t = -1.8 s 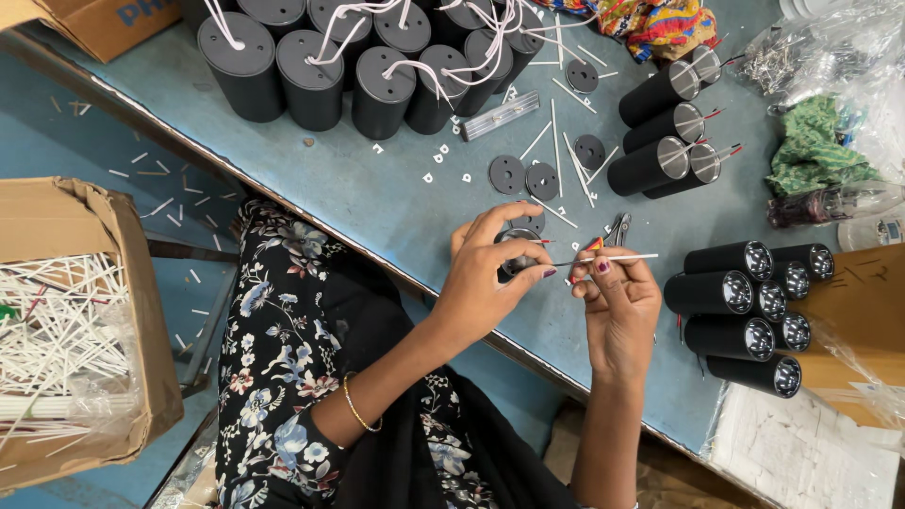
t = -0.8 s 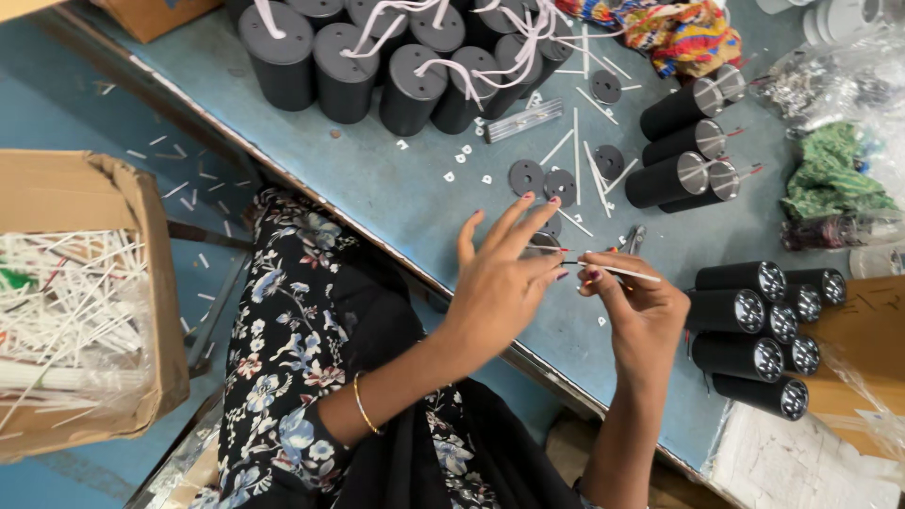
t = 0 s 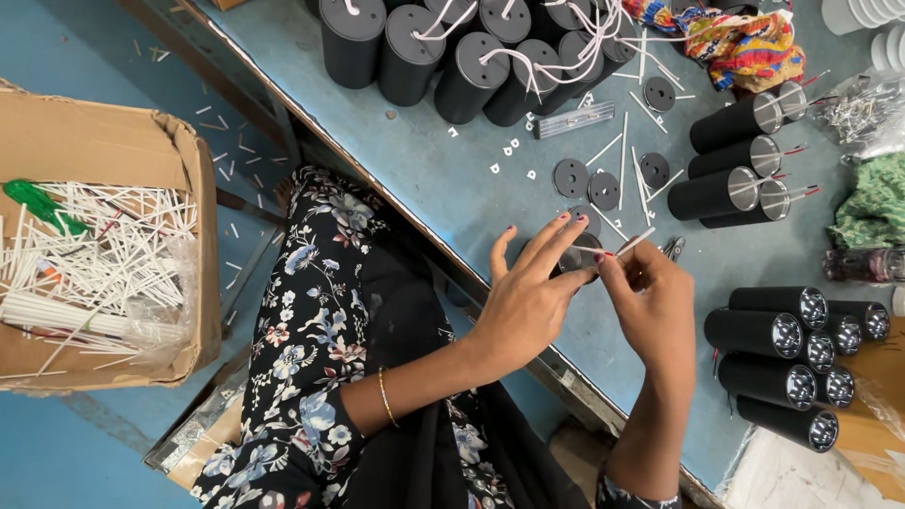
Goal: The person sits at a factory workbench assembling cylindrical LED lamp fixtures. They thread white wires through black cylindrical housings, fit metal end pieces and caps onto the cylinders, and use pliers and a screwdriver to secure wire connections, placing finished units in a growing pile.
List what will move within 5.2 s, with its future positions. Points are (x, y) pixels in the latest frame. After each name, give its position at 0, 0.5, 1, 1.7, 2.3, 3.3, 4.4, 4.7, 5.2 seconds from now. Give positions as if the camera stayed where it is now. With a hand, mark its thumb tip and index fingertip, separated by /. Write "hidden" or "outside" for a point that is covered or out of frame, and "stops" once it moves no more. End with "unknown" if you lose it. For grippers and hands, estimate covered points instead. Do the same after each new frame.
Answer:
black cylindrical lamp housing: (566, 254) (563, 257) (554, 257) (552, 257) (561, 257) (622, 248) (773, 222) stops
thin white wire sleeve: (631, 245) (637, 268) (609, 277) (591, 281) (606, 266) (672, 252) hidden hidden hidden
left hand: (568, 290)/(590, 273) (572, 296)/(581, 270) (563, 299)/(575, 268) (561, 297)/(574, 269) (557, 285)/(562, 243) (553, 271)/(583, 208) (571, 267)/(602, 246) (572, 267)/(601, 247) (570, 266)/(594, 257)
right hand: (602, 256)/(612, 272) (624, 269)/(618, 259) (593, 281)/(595, 263) (587, 287)/(585, 271) (592, 263)/(600, 266) (604, 271)/(639, 238) (793, 302)/(884, 301) (775, 309)/(839, 300) (797, 302)/(832, 315)

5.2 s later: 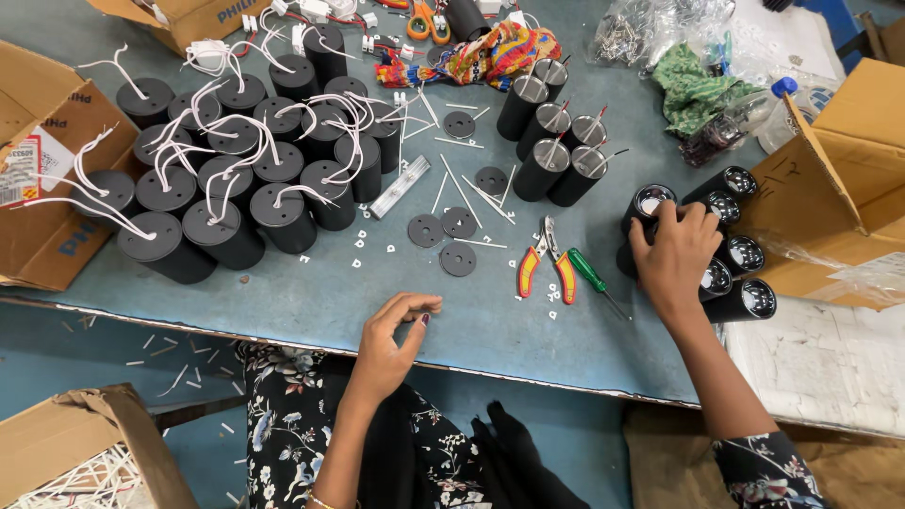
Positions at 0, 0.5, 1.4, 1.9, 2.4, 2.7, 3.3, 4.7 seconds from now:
black cylindrical lamp housing: (643, 254) (642, 253) (658, 242) (625, 268) (446, 324) (437, 318) (415, 321) (396, 325)
black cylindrical lamp housing: (648, 209) (643, 207) (661, 193) (628, 210) (448, 269) (445, 263) stops
left hand: (423, 320)/(435, 302) (448, 304)/(459, 294) (641, 236)/(637, 190) (588, 253)/(585, 235) (428, 310)/(440, 287) (419, 309)/(434, 283) (364, 324)/(351, 293) (382, 361)/(382, 331)
right hand: (632, 224)/(659, 219) (636, 219)/(663, 211) (661, 203)/(686, 202) (653, 233)/(662, 237) (527, 290)/(532, 266) (673, 290)/(698, 272) (442, 132)/(443, 126) (449, 180)/(458, 182)

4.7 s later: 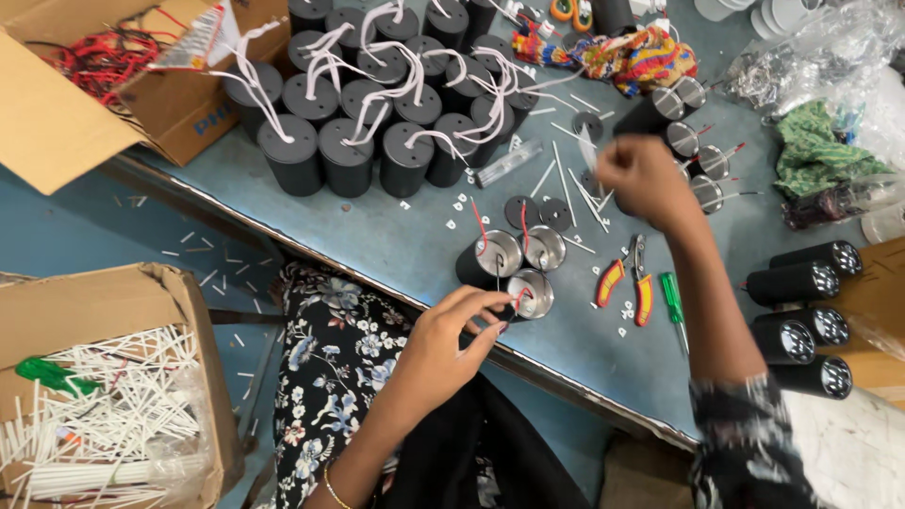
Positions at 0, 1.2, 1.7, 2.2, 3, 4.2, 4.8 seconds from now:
black cylindrical lamp housing: (520, 297) (550, 324) (551, 333) (550, 332) (549, 331) (545, 325) (545, 321)
thin white wire sleeve: (588, 150) hidden hidden (606, 296) (647, 329) (631, 322) (623, 301)
left hand: (503, 327)/(507, 299) (581, 342)/(588, 333) (581, 338)/(589, 323) (587, 335)/(584, 325) (591, 335)/(586, 327) (585, 329)/(582, 321) (559, 328)/(561, 321)
right hand: (591, 170)/(597, 174) (573, 320)/(575, 303) (585, 321)/(588, 309) (599, 314)/(604, 302) (608, 326)/(619, 317) (594, 315)/(601, 313) (590, 302)/(597, 300)

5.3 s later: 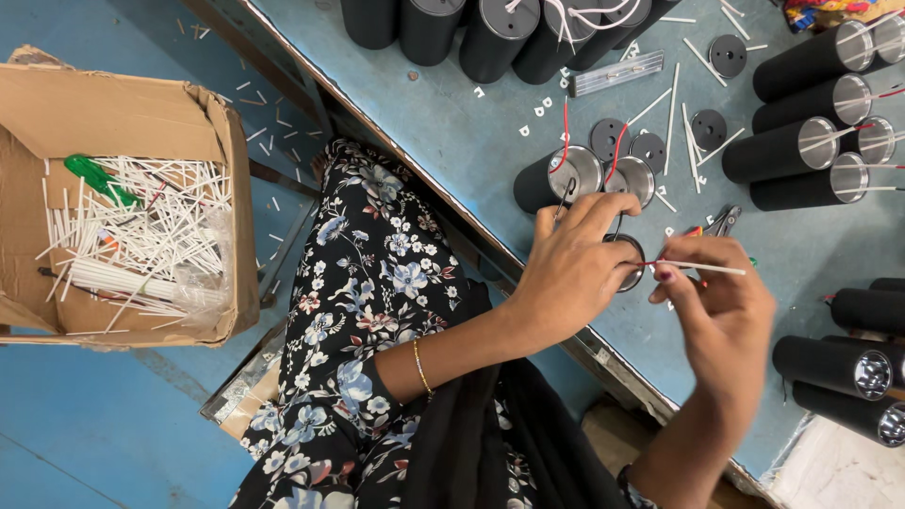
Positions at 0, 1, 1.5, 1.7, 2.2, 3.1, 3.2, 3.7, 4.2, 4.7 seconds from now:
thin white wire sleeve: (700, 266) (692, 264) (676, 268) (674, 268) (671, 262) (675, 262) (670, 258) (665, 268) (673, 268) (656, 272)
right hand: (663, 271)/(674, 247) (671, 265)/(669, 252) (640, 248)/(654, 278) (652, 268)/(656, 261) (655, 254)/(667, 270) (659, 265)/(660, 262) (651, 261)/(659, 270) (650, 276)/(649, 256) (658, 273)/(659, 267) (650, 284)/(653, 266)

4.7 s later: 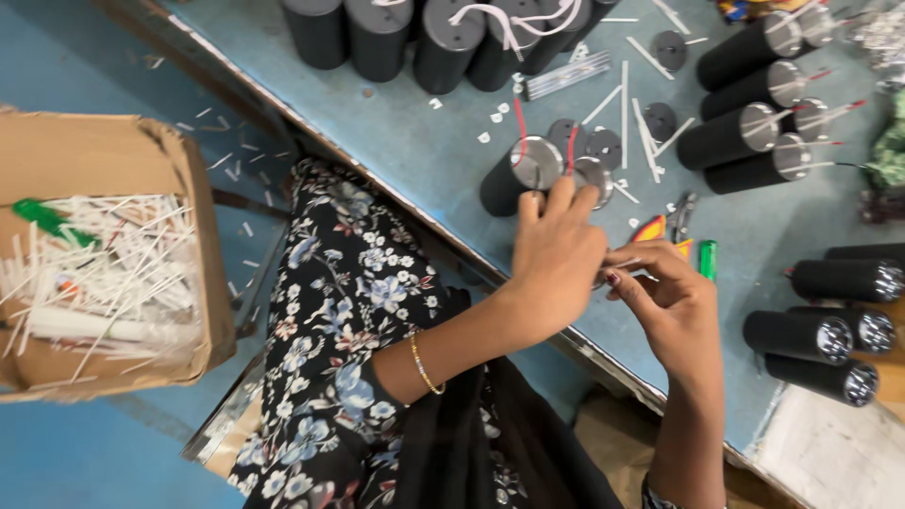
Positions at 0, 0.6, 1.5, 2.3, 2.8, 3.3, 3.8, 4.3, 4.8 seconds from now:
black cylindrical lamp housing: (583, 269) (589, 269) (587, 263) (584, 273) (578, 272) (575, 272) (571, 271) (565, 255) (560, 257)
thin white wire sleeve: hidden hidden hidden (682, 233) (699, 269) (692, 266) (654, 269) (651, 256) (623, 246)
left hand: (590, 268)/(585, 255) (598, 268)/(588, 263) (587, 250)/(595, 238) (601, 257)/(615, 239) (580, 258)/(612, 243) (579, 258)/(609, 246) (577, 262)/(604, 246) (556, 272)/(562, 265) (561, 262)/(564, 253)
right hand: (614, 276)/(615, 259) (616, 275)/(623, 264) (597, 280)/(609, 273) (669, 277)/(680, 240) (659, 261)/(673, 250) (653, 259)/(666, 249) (622, 263)/(632, 249) (623, 259)/(628, 245) (595, 249)/(594, 242)

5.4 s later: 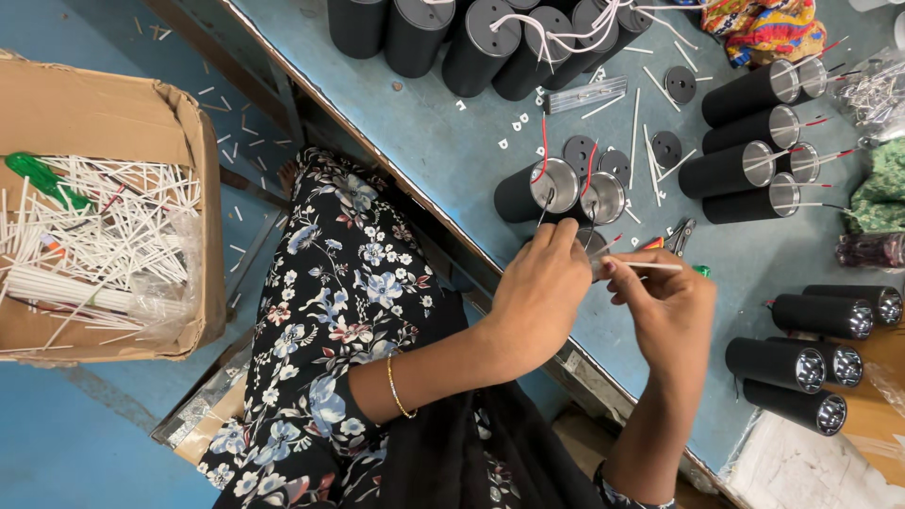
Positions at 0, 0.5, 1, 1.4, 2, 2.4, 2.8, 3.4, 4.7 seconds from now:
black cylindrical lamp housing: (580, 256) (585, 266) (592, 274) (595, 277) (598, 275) (601, 276) (598, 275) (598, 274) (584, 270)
thin white wire sleeve: (643, 264) (640, 265) (647, 266) (652, 265) (639, 256) (646, 269) (641, 264) (636, 271) (623, 268)
left hand: (558, 287)/(570, 255) (578, 285)/(574, 270) (584, 275)/(583, 263) (596, 267)/(602, 249) (596, 271)/(601, 250) (599, 268)/(600, 261) (605, 267)/(605, 257) (605, 292)/(608, 260) (575, 309)/(601, 240)
right hand: (612, 262)/(610, 259) (616, 266)/(612, 257) (622, 264)/(620, 256) (622, 258)/(625, 256) (613, 258)/(620, 265) (634, 272)/(634, 256) (622, 254)/(633, 265) (618, 264)/(628, 279) (602, 259)/(617, 264)

